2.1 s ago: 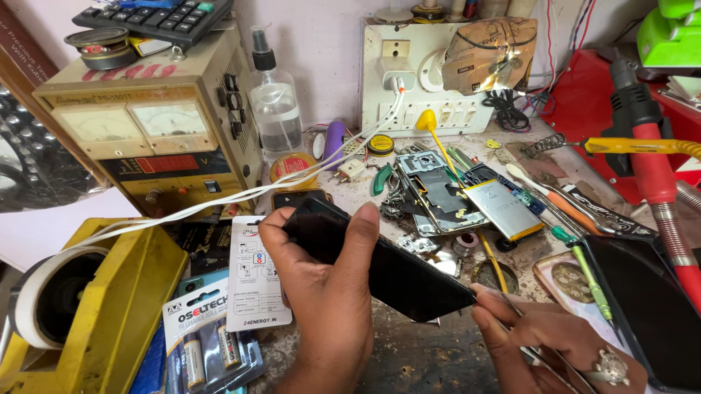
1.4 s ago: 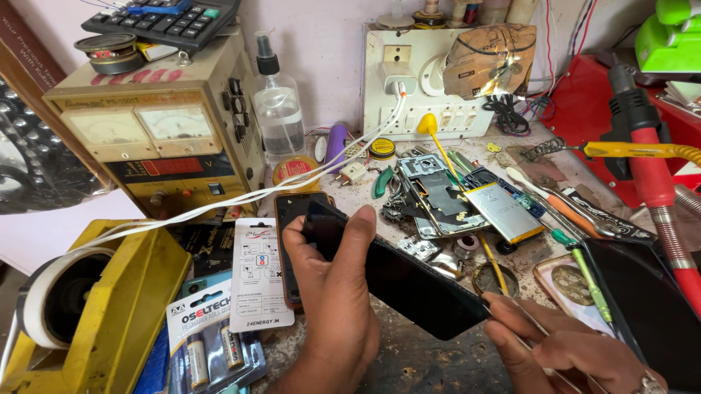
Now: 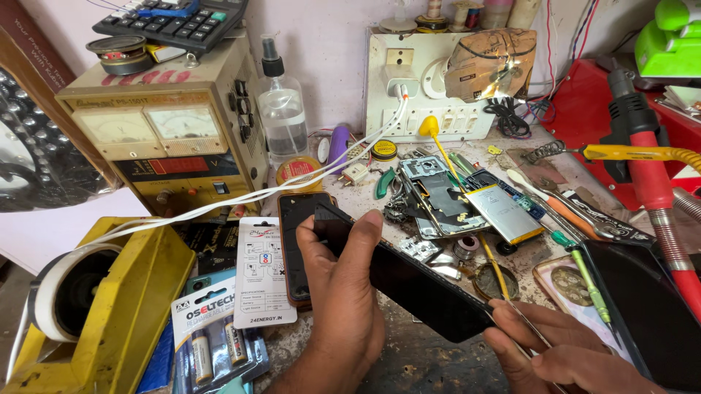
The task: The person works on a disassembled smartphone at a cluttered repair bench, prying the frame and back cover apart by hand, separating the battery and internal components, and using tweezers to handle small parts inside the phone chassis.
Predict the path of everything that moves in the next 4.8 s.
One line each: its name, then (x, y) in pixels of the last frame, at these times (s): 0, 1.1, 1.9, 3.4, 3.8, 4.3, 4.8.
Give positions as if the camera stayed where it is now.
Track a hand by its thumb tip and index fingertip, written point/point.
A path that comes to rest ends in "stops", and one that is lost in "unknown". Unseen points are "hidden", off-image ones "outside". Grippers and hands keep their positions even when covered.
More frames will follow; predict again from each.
black smartphone: (401, 274) (354, 237) (311, 221) (352, 238) (358, 237) (358, 241) (361, 244)
metal tweezers: (542, 341) (591, 288) (471, 338) stops
thin black printed plastic sheet: hidden hidden hidden (442, 165) (533, 345) (493, 358) (460, 369)
left hand: (370, 219)/(338, 207) (339, 191)/(289, 184) (272, 173)/(245, 176) (330, 188)/(296, 187) (336, 190)/(300, 188) (337, 192)/(300, 190) (347, 198)/(306, 194)
right hand: (544, 374)/(546, 361) (523, 336)/(557, 284) (478, 303)/(491, 284) (485, 112)/(493, 117) (617, 267)/(603, 280) (582, 339)/(572, 340) (565, 365)/(559, 358)

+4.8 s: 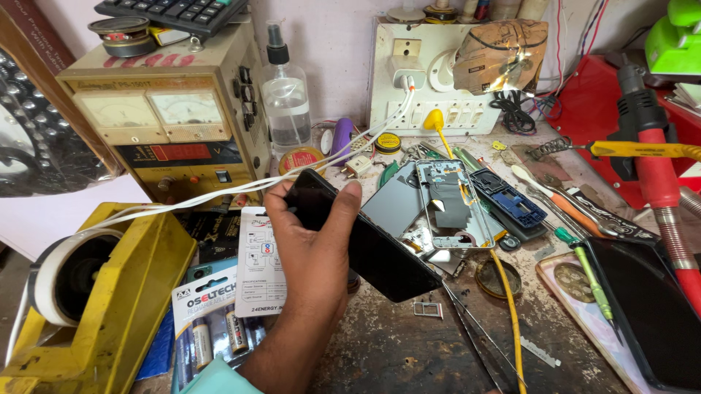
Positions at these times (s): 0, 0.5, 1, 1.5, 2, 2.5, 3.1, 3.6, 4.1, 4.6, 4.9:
black smartphone: (363, 236) (360, 232) (382, 249) (383, 255) (382, 256) (384, 261) (387, 264) (387, 267) (391, 272) (400, 265) (392, 255)
thin black printed plastic sheet: (457, 363) (430, 371) (523, 359) (507, 367) (499, 367) (480, 366) (463, 365) (460, 366) (460, 364) (551, 371) (562, 373)
left hand: (349, 190)/(308, 185) (348, 184)/(300, 178) (364, 197)/(321, 185) (363, 208)/(310, 189) (362, 214)/(305, 193) (370, 216)/(315, 205) (383, 226)/(321, 211) (379, 227)/(323, 214) (397, 235)/(334, 217) (394, 219)/(340, 209) (365, 201)/(325, 198)
right hand: (562, 361)/(557, 354) (546, 352)/(543, 341) (487, 335)/(499, 304) (520, 363)/(508, 334) (506, 364)/(500, 342) (499, 378)/(490, 328) (487, 368)/(469, 332) (485, 370)/(472, 338) (491, 374)/(473, 340) (513, 334)/(510, 292) (517, 342)/(524, 325)

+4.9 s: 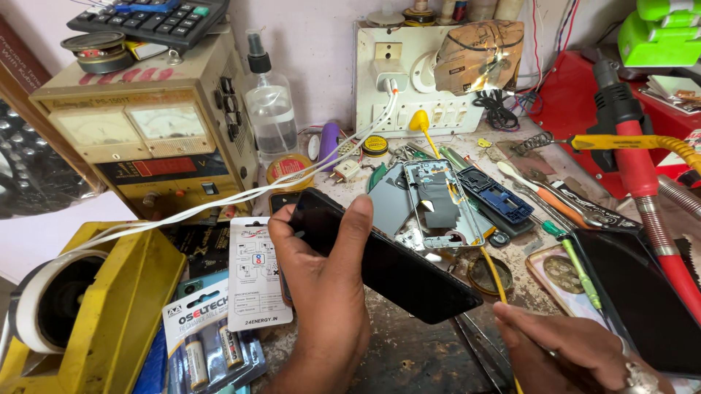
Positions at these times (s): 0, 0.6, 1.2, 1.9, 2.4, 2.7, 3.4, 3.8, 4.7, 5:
black smartphone: (386, 258) (384, 265) (378, 269) (377, 268) (374, 269) (375, 271) (380, 266) (383, 264) (389, 258) (393, 258)
thin black printed plastic sheet: (559, 363) (506, 363) (489, 367) (484, 367) (476, 364) (476, 362) (472, 359) (523, 342) (493, 334) (541, 298)
left hand: (356, 206)/(316, 204) (341, 216)/(304, 204) (337, 225)/(297, 213) (342, 226)/(291, 207) (351, 233)/(294, 219) (361, 238)/(301, 228) (368, 217)/(323, 212) (372, 200)/(340, 204) (383, 197)/(350, 200) (389, 197)/(356, 202)
right hand: (514, 336)/(519, 318) (511, 345)/(509, 323) (506, 358)/(504, 328) (506, 378)/(491, 336) (510, 386)/(484, 337) (528, 356)/(501, 317) (481, 342)/(466, 299) (459, 329)/(471, 304) (459, 319)/(464, 303) (455, 328)/(463, 295)

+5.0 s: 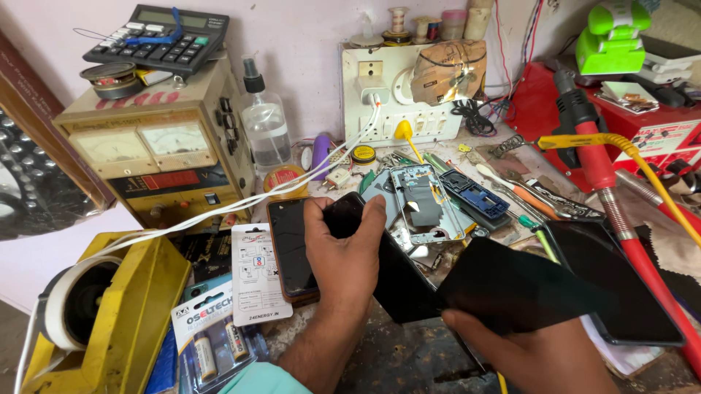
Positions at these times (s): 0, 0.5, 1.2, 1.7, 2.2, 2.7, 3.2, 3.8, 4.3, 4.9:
black smartphone: (386, 258) (381, 263) (377, 260) (377, 262) (377, 262) (379, 263) (374, 260) (374, 261) (374, 260) (369, 258)
thin black printed plastic sheet: (524, 287) (492, 340) (530, 305) (485, 349) (518, 327) (504, 342) (516, 324) (456, 351) (459, 343) (455, 331)
left hand: (378, 201)/(348, 207) (366, 205)/(340, 210) (359, 203)/(334, 207) (358, 211)/(337, 218) (357, 210)/(336, 218) (360, 211)/(335, 219) (353, 210)/(332, 221) (349, 211)/(331, 221) (357, 212)/(333, 222) (351, 210)/(327, 220)
right hand: (447, 321)/(452, 289) (449, 311)/(453, 297) (444, 312)/(452, 293) (447, 315)/(454, 293) (449, 307)/(454, 293) (445, 304)/(450, 289) (446, 301)/(451, 288) (447, 324)/(434, 297) (449, 312)/(447, 288) (444, 305)/(441, 278)

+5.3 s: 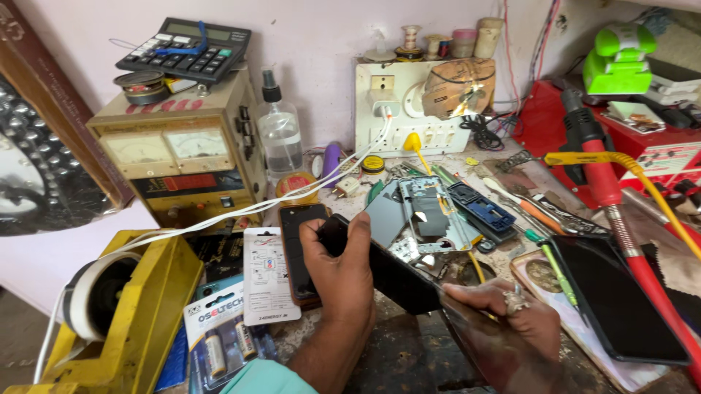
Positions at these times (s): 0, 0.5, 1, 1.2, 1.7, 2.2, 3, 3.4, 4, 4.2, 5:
black smartphone: (379, 265) (384, 268) (382, 265) (390, 264) (389, 269) (389, 270) (386, 271) (379, 267) (379, 268) (386, 269) (394, 268)
thin black printed plastic sheet: (498, 350) (511, 343) (502, 319) (517, 301) (496, 352) (497, 352) (471, 349) (447, 346) (494, 333) (518, 309) (502, 328)
left hand: (360, 217)/(338, 226) (362, 221)/(338, 231) (364, 219)/(338, 228) (375, 216)/(347, 222) (368, 218)/(348, 226) (366, 220)/(343, 228) (374, 228)/(344, 232) (374, 229)/(342, 234) (370, 223)/(340, 227) (377, 226)/(359, 222) (381, 218)/(363, 225)
right hand: (441, 319)/(443, 286) (446, 309)/(454, 284) (453, 298)/(451, 280) (458, 312)/(461, 285) (455, 315)/(460, 294) (473, 333)/(462, 295) (454, 322)/(453, 295) (444, 325)/(443, 289) (439, 319)/(437, 301) (440, 316)/(444, 298) (450, 303)/(454, 286)

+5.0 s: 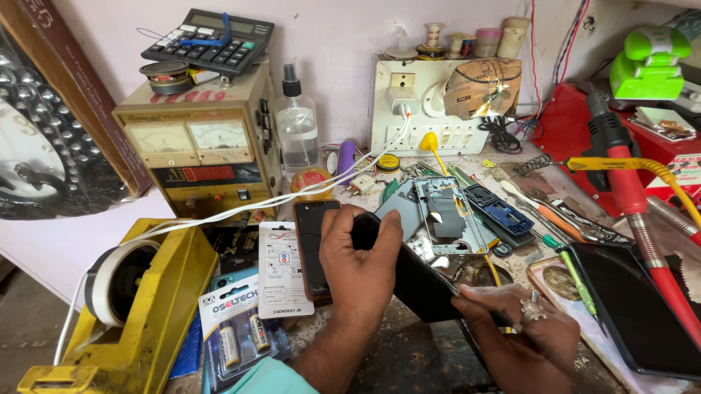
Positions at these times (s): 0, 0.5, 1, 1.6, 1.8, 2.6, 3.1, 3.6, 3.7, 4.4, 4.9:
thin black printed plastic sheet: (515, 334) (508, 343) (533, 296) (526, 329) (529, 333) (563, 293) (484, 363) (564, 284) (556, 249) (515, 244) (516, 370)
left hand: (395, 217)/(376, 223) (396, 219)/(376, 225) (394, 215)/(373, 224) (397, 216)/(377, 224) (403, 219)/(381, 228) (400, 226)/(376, 238) (406, 225)/(381, 236) (406, 216)/(385, 225) (401, 211)/(383, 220) (393, 214)/(370, 232) (408, 218)/(384, 231)
right hand: (461, 306)/(467, 289) (461, 302)/(464, 285) (455, 315)/(461, 287) (467, 296)/(470, 280) (474, 303)/(477, 286) (475, 328)/(477, 309) (471, 363)/(463, 311) (464, 308)/(474, 282) (471, 304)/(477, 294) (460, 309)/(467, 294) (467, 314)/(469, 298)

